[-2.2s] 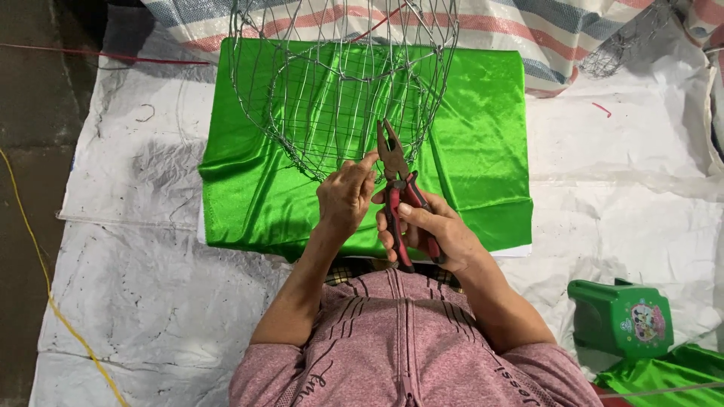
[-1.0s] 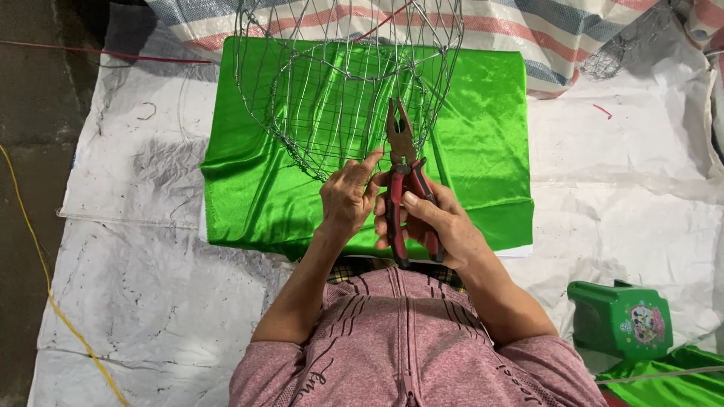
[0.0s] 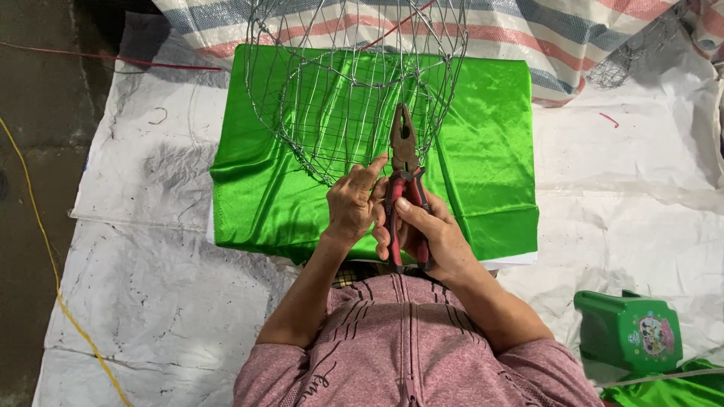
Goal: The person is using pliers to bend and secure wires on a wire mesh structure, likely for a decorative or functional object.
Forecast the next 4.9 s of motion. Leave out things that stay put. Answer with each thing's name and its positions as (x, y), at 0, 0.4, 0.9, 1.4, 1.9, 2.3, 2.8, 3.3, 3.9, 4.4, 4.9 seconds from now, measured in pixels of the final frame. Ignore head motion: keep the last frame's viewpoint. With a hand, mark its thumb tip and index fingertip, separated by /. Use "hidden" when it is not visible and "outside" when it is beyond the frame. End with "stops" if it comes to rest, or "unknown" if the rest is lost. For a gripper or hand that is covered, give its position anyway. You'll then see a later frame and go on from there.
red and black handled pliers: (405, 176) (401, 177) (406, 177) (409, 183) (446, 180) (426, 189) (409, 178) (409, 179) (404, 176) stops
left hand: (386, 183)/(388, 158) (387, 189)/(389, 156) (380, 182)/(368, 152) (390, 183)/(372, 137) (373, 139)/(370, 129) (378, 137)/(374, 133) (381, 135)/(376, 140) (380, 135)/(380, 141) (378, 136)/(379, 148) (377, 134)/(379, 143) (384, 145)/(381, 148)
right hand: (391, 191)/(390, 199) (377, 189)/(383, 200) (403, 196)/(401, 207) (407, 204)/(395, 205) (422, 195)/(397, 184) (416, 195)/(395, 189) (409, 195)/(402, 199) (418, 201)/(410, 206) (407, 197)/(405, 210) (385, 193)/(389, 203) (388, 187)/(389, 199)

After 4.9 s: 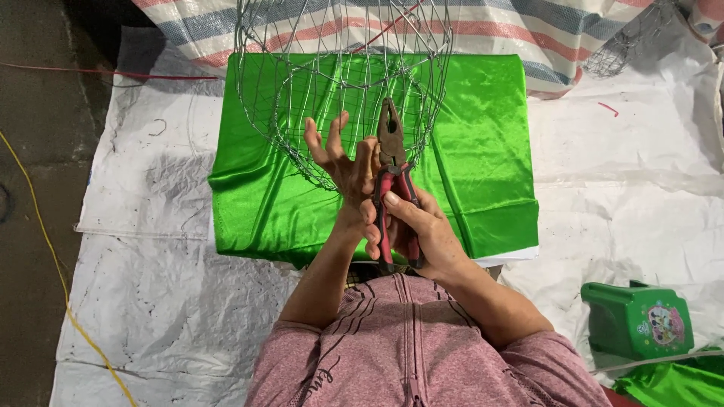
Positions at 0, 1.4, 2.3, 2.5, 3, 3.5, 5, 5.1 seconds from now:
red and black handled pliers: (393, 172) (425, 185) (401, 197) (399, 195) (403, 193) (398, 171) (414, 197) (412, 202)
left hand: (377, 144)/(375, 147) (377, 141)/(373, 144) (369, 148)/(367, 148) (374, 152)/(372, 150) (380, 159)/(369, 135) (379, 148)/(372, 150) stops
right hand: (379, 184)/(381, 196) (429, 205)/(396, 189) (400, 209)/(389, 211) (400, 208)/(394, 210) (400, 205)/(395, 207) (404, 197)/(396, 200) (416, 212)/(398, 208) (414, 216)/(396, 212)

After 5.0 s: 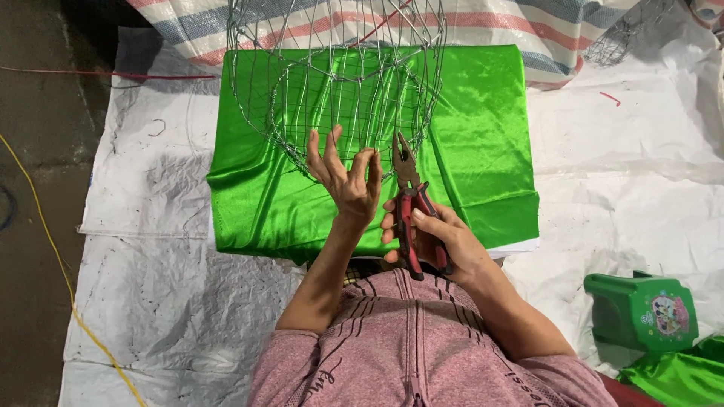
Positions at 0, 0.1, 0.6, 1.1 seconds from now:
red and black handled pliers: (411, 196) (409, 201) (397, 199) (396, 198)
right hand: (413, 211)/(395, 207) (411, 215)/(393, 211) (403, 214)/(390, 211) (397, 209)/(387, 209)

